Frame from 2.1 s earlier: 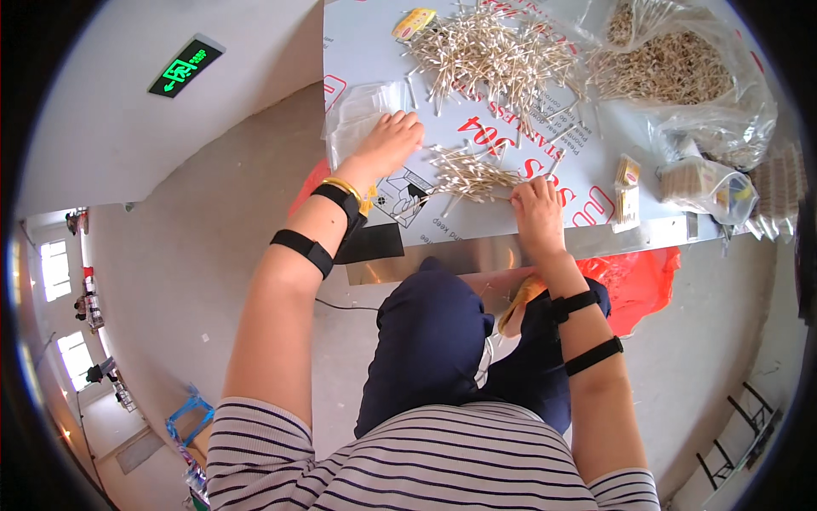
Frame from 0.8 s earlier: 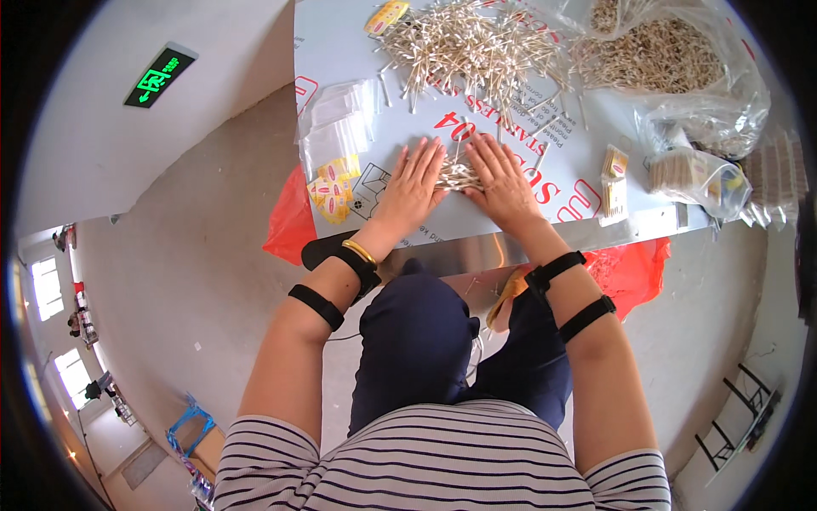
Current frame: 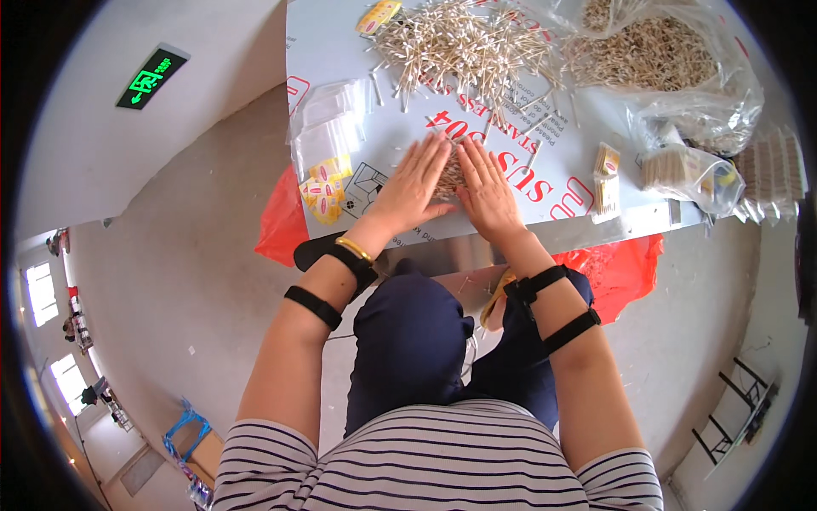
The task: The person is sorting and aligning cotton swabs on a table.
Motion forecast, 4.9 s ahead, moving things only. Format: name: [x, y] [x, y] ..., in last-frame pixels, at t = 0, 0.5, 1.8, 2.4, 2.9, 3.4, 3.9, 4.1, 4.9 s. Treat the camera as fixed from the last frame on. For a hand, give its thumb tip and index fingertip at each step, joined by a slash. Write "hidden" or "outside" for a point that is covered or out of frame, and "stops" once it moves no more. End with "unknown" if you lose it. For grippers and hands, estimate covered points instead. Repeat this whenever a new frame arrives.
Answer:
small bunch of cotton swabs: [449, 174] [446, 168] [459, 170] [449, 172] [442, 169] [439, 166] [463, 166] [470, 166] [468, 174]
left hand: [454, 211]/[448, 142] [443, 211]/[431, 139] [454, 200]/[444, 140] [460, 183]/[445, 129] [427, 199]/[432, 136] [441, 193]/[430, 137] [469, 200]/[464, 143] [468, 183]/[474, 137] [465, 197]/[456, 136]
right hand: [457, 190]/[465, 145] [455, 195]/[472, 145] [488, 127]/[484, 124] [455, 149]/[449, 146] [457, 195]/[461, 140] [458, 183]/[449, 145] [476, 204]/[490, 149] [471, 210]/[489, 161] [486, 195]/[494, 181]

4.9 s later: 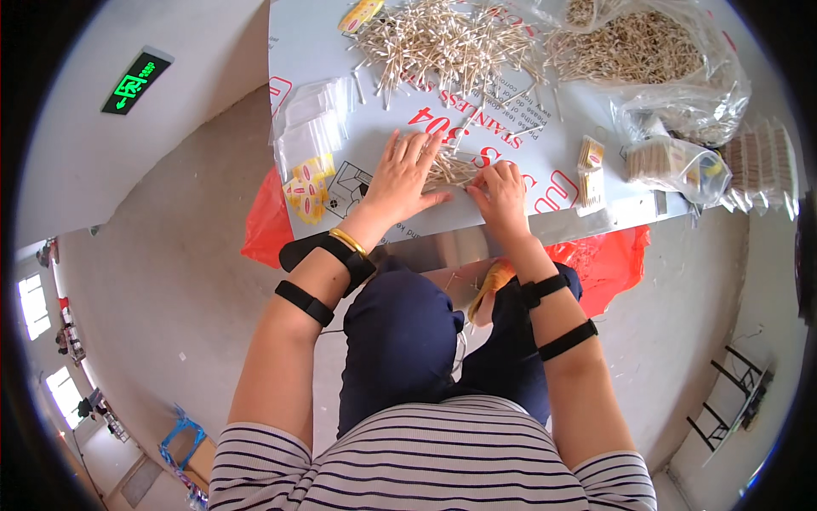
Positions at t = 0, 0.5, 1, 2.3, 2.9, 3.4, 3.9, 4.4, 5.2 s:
small bunch of cotton swabs: [451, 170] [439, 166] [426, 170] [440, 176] [446, 172] [445, 165] [448, 175] [424, 169] [418, 170]
left hand: [448, 193]/[438, 133] [418, 188]/[424, 141] [407, 202]/[407, 146] [443, 212]/[429, 153] [449, 192]/[431, 134] [450, 186]/[444, 136] [455, 208]/[440, 153] [414, 187]/[388, 135] [394, 181]/[405, 169]
right hand: [469, 191]/[476, 177] [471, 177]/[467, 145] [473, 181]/[469, 153] [461, 204]/[465, 160] [450, 202]/[461, 149] [451, 202]/[461, 147] [455, 197]/[462, 146] [457, 212]/[467, 156] [419, 220]/[419, 173]

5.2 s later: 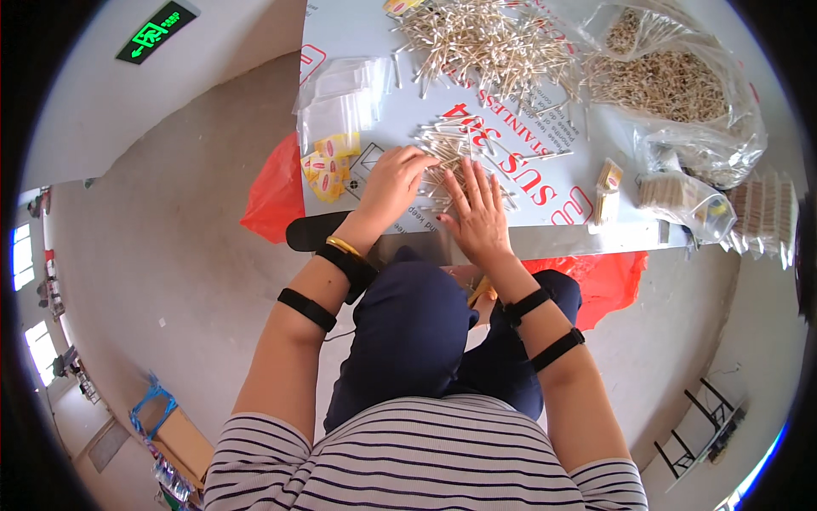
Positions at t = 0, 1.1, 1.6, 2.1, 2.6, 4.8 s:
small bunch of cotton swabs: [446, 164] [470, 169] [459, 183] [451, 202] [454, 202] [452, 190]
left hand: [421, 170]/[435, 160] [466, 158]/[477, 124] [440, 183]/[435, 140] [450, 220]/[446, 168] [447, 216]/[441, 180] [432, 190]/[441, 174]
right hand: [438, 214]/[448, 167] [484, 215]/[494, 173] [482, 206]/[491, 170] [467, 221]/[466, 194] [480, 190]/[479, 179] [484, 173]/[489, 170]

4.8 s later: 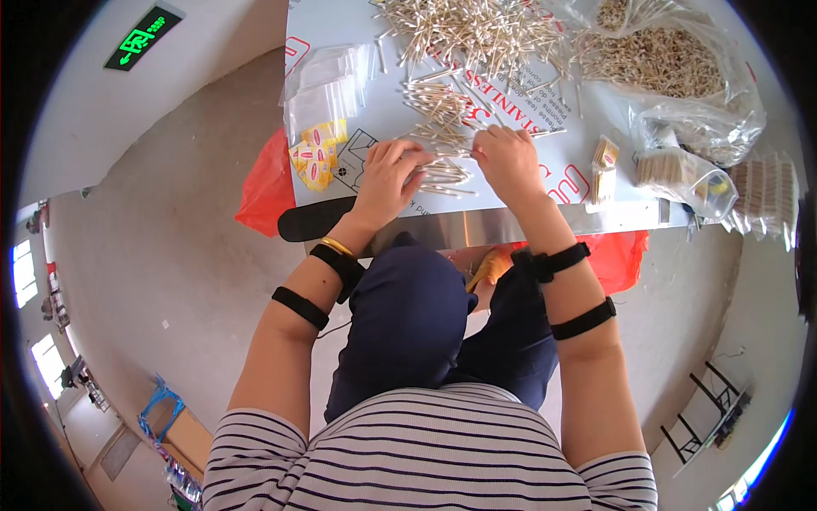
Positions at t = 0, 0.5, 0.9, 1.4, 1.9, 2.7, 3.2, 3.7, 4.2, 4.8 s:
left hand: [423, 174]/[431, 157] [421, 180]/[425, 165] [413, 169]/[414, 155] [438, 179]/[431, 162] [430, 157]/[428, 155] [400, 176]/[395, 171] [398, 166]/[396, 163] [409, 172]/[409, 169] [392, 177]/[391, 174] [395, 178]/[394, 175]
right hand: [476, 154]/[481, 151] [451, 163]/[450, 157] [462, 175]/[467, 170] [484, 178]/[491, 178] [472, 206]/[476, 202] [454, 160]/[457, 158] [578, 234]/[577, 223] [549, 219]/[550, 208] [475, 166]/[473, 165] [609, 285]/[616, 282]

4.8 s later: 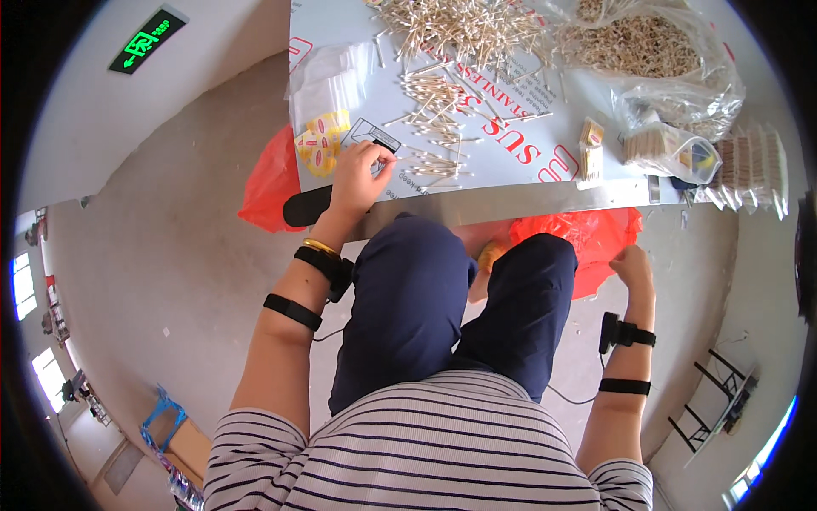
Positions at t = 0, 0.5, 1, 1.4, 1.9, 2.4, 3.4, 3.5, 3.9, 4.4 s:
small bunch of cotton swabs: [437, 164] [431, 161] [435, 168] [432, 168] [428, 170] [426, 171] [425, 178] [431, 176] stops
left hand: [392, 164]/[390, 162] [401, 147]/[404, 145] [416, 161]/[416, 157] [409, 167]/[410, 157] [395, 168]/[394, 162] [395, 166]/[394, 160] [404, 189]/[399, 184] [402, 187]/[399, 178] [413, 171]/[411, 162] [412, 179]/[410, 172]
right hand: [604, 262]/[610, 259] [467, 163]/[452, 155] [466, 201]/[465, 199] [446, 197]/[446, 187] [441, 192]/[444, 184] [452, 177]/[451, 169] [432, 187]/[430, 184] [454, 188]/[451, 189] [591, 224]/[598, 213] [451, 198]/[455, 190]

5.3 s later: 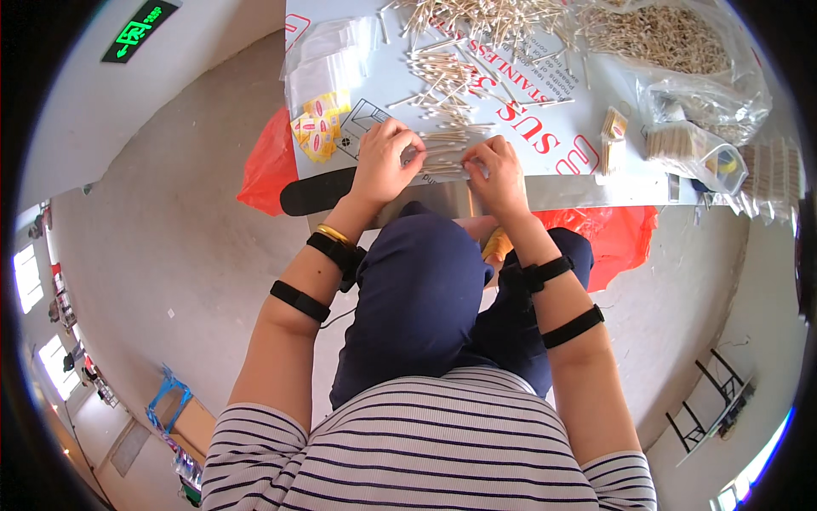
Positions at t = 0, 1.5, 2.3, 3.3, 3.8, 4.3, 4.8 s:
left hand: [421, 155]/[418, 151] [391, 172]/[385, 161] [408, 172]/[407, 165] [450, 213]/[446, 156] [431, 193]/[426, 180] [428, 186]/[426, 182] [437, 175]/[429, 171]
right hand: [468, 166]/[467, 159] [473, 166]/[473, 159] [460, 167]/[461, 160] [478, 172]/[479, 167] [489, 176]/[490, 172] stops

